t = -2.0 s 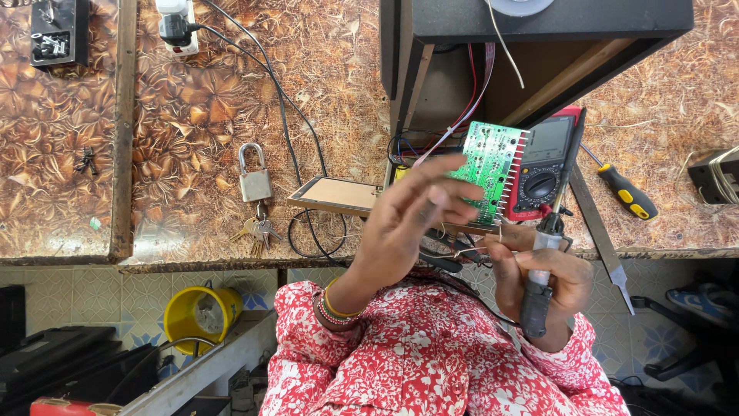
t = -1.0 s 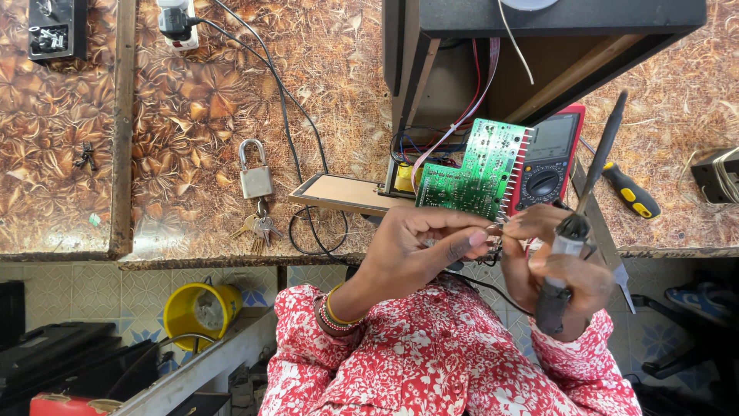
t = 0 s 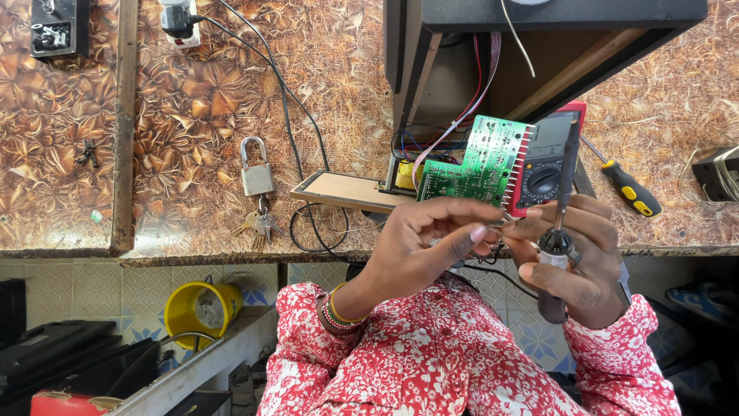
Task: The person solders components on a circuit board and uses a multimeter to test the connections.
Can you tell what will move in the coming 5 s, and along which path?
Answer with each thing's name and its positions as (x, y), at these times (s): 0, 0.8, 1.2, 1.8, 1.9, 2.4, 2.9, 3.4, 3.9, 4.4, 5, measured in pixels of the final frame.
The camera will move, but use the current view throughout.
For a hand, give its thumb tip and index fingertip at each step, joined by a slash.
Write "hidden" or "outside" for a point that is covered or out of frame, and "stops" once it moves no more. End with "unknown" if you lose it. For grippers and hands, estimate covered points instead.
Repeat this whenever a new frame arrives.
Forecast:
soldering iron: (555, 243) (545, 248) (546, 253) (546, 258) (546, 257) (549, 250) (555, 248) (560, 245) (587, 240) (710, 241) (671, 215)
thin pale wire with stripped end: (490, 226) (491, 243) (476, 247) (495, 248) (495, 248) (497, 248) (490, 245) (489, 243) (486, 237) (484, 118) (485, 115)
left hand: (485, 237)/(500, 220) (486, 250)/(491, 242) (489, 261)/(485, 246) (488, 262)/(493, 251) (489, 262)/(488, 250) (488, 261)/(491, 250) (484, 256)/(482, 242) (475, 246)/(495, 245) (475, 242)/(475, 224) (490, 108)/(470, 124) (493, 112)/(473, 124)
right hand: (517, 244)/(533, 274) (516, 252)/(525, 275) (518, 251)/(525, 281) (522, 257)/(526, 285) (519, 255)/(525, 283) (518, 254)/(526, 278) (516, 247)/(528, 276) (522, 246)/(531, 270) (538, 240)/(549, 268) (717, 336)/(668, 240) (737, 283)/(708, 219)

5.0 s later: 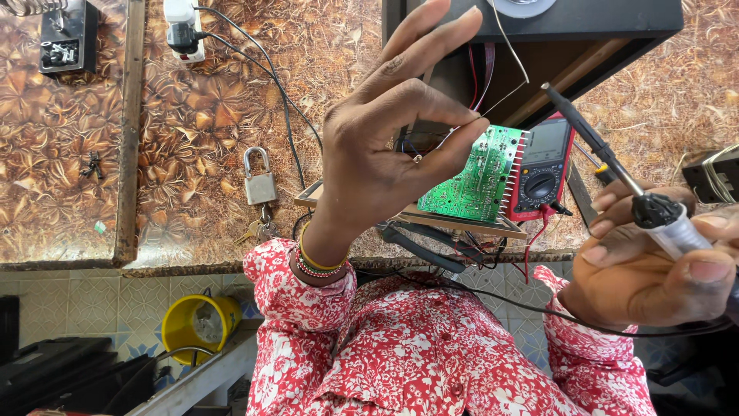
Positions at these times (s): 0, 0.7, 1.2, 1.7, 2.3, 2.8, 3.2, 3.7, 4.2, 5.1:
soldering iron: (655, 211) (635, 209) (636, 213) (630, 209) (628, 210) (633, 208) (627, 209) (631, 208) (621, 209) (617, 211)
left hand: (483, 116)/(465, 128) (485, 116)/(469, 127) (485, 118)/(470, 127) (482, 113)/(469, 125) (483, 111)/(468, 123) (481, 110)/(468, 124) (482, 111)/(468, 121) (485, 108)/(472, 116) (487, 104)/(478, 114) (491, 106)/(480, 111)
right hand: (718, 274)/(690, 215) (699, 276)/(607, 240) (689, 275)/(593, 255) (686, 269)/(593, 256) (683, 266)/(592, 258) (688, 269)/(592, 255) (684, 268)/(592, 248) (684, 264)/(592, 256) (676, 262)/(601, 236) (672, 258)/(630, 221)

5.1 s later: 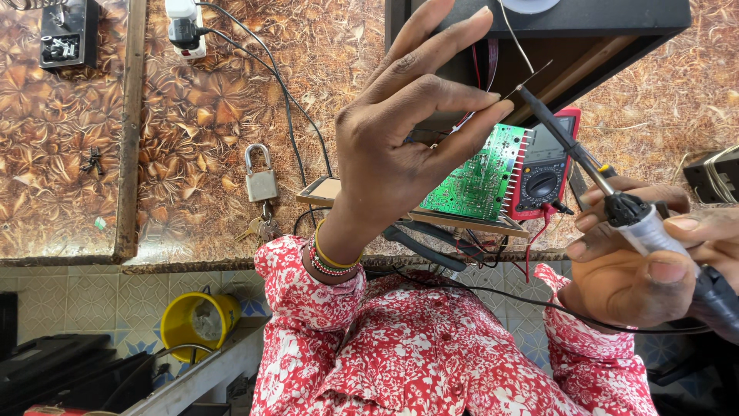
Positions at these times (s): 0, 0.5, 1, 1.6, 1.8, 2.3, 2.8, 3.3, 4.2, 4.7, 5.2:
soldering iron: (625, 210) (640, 206) (632, 205) (626, 206) (626, 208) (634, 207) (680, 225) (645, 272) (618, 309) (602, 317) (590, 303)
thin pale wire with stripped end: (493, 105) (497, 103) (496, 100) (497, 101) (498, 102) (497, 104) (506, 121) (506, 263) (516, 259) (479, 268) (480, 244)
left hand: (502, 102)/(490, 107) (504, 104)/(497, 103) (504, 100)/(497, 97) (505, 99)/(500, 99) (505, 99)/(500, 98) (505, 101)/(498, 103) (509, 129)/(506, 118) (504, 278)/(499, 265) (509, 271)/(515, 253) (490, 251)/(487, 255) (478, 247)/(473, 249)
right hand: (680, 258)/(637, 221) (698, 269)/(597, 248) (685, 259)/(608, 256) (679, 255)/(663, 215) (680, 259)/(661, 221) (690, 264)/(649, 224) (733, 288)/(694, 245) (675, 297)/(658, 285) (650, 337)/(638, 319) (646, 352)/(634, 329) (635, 332)/(619, 311)

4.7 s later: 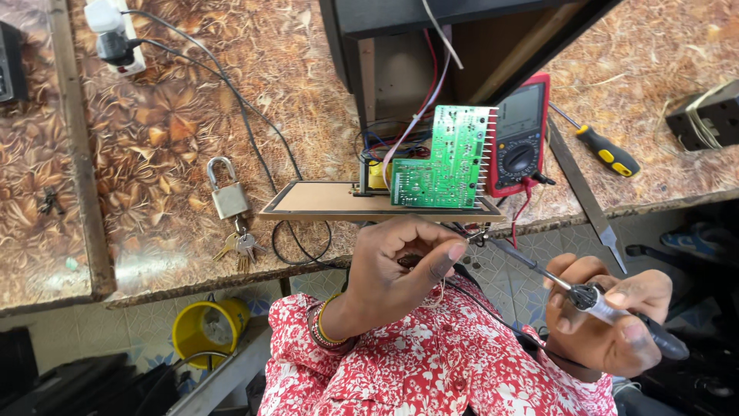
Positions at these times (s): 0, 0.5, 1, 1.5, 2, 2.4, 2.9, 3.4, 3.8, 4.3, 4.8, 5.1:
soldering iron: (583, 297) (570, 283) (564, 283) (571, 282) (572, 280) (567, 279) (576, 273) (594, 232) (561, 213) (538, 182) (515, 169) (513, 167)
thin pale wire with stripped end: (450, 266) (449, 239) (400, 250) (398, 251) (396, 252) (399, 253) (400, 254) (397, 271) (423, 271) (419, 245) (423, 243) (425, 243)
left hand: (459, 247)/(459, 249) (447, 243)/(443, 244) (449, 241)/(437, 237) (446, 242)/(432, 239) (446, 243)/(433, 240) (446, 242)/(435, 242) (446, 241)/(435, 240) (418, 203)/(400, 215) (433, 168)/(415, 190) (437, 148)/(418, 170) (436, 152)/(417, 180) (436, 152)/(419, 178)
right hand: (630, 329)/(616, 306) (617, 309)/(600, 289) (609, 312)/(596, 292) (618, 309)/(600, 288) (619, 308)/(601, 288) (614, 305)/(599, 284) (624, 299)/(606, 278) (630, 271)/(625, 247) (596, 246)/(590, 223) (574, 207)/(571, 188) (550, 185)/(543, 172) (546, 182)/(540, 170)

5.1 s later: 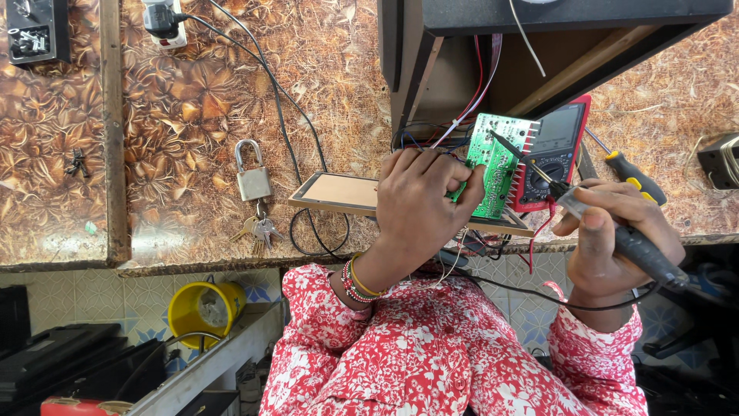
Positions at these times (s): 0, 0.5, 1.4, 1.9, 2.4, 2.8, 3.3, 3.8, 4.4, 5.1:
soldering iron: (559, 190) (553, 189) (556, 192) (557, 204) (561, 199) (561, 200) (558, 205) stops
left hand: (481, 165)/(460, 188) (476, 164)/(457, 189) (477, 163)/(458, 190) (474, 163)/(457, 188) (479, 163)/(459, 189) (481, 163)/(462, 188) (478, 167)/(475, 170) (478, 168)/(481, 163) stops

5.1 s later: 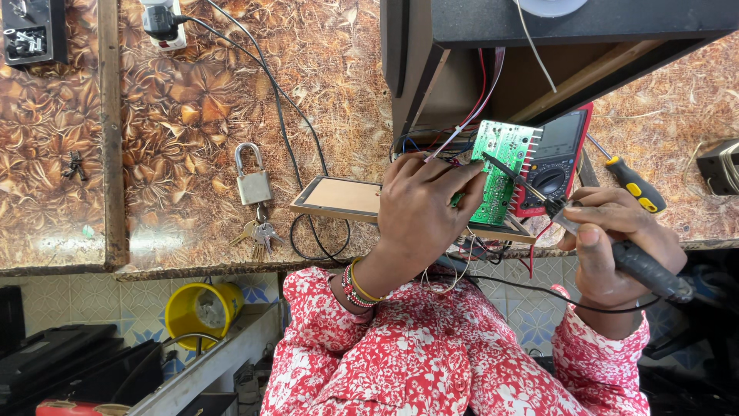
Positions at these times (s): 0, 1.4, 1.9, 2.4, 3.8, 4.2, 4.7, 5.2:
soldering iron: (554, 209) (559, 204) (560, 206) (557, 207) (573, 211) (575, 213) (580, 225) (539, 224)
left hand: (481, 171)/(483, 167) (482, 171)/(482, 168) (480, 170)/(482, 166) (481, 171)/(482, 166) (480, 171)/(482, 167) (479, 170)/(482, 168) (476, 164)/(476, 155) (474, 164)/(475, 152)
right hand: (591, 224)/(580, 209) (600, 216)/(588, 207) (606, 223)/(590, 209) (603, 220)/(588, 209) (618, 232)/(603, 216) (620, 234)/(606, 220) (620, 264)/(610, 241) (504, 263)/(508, 248)

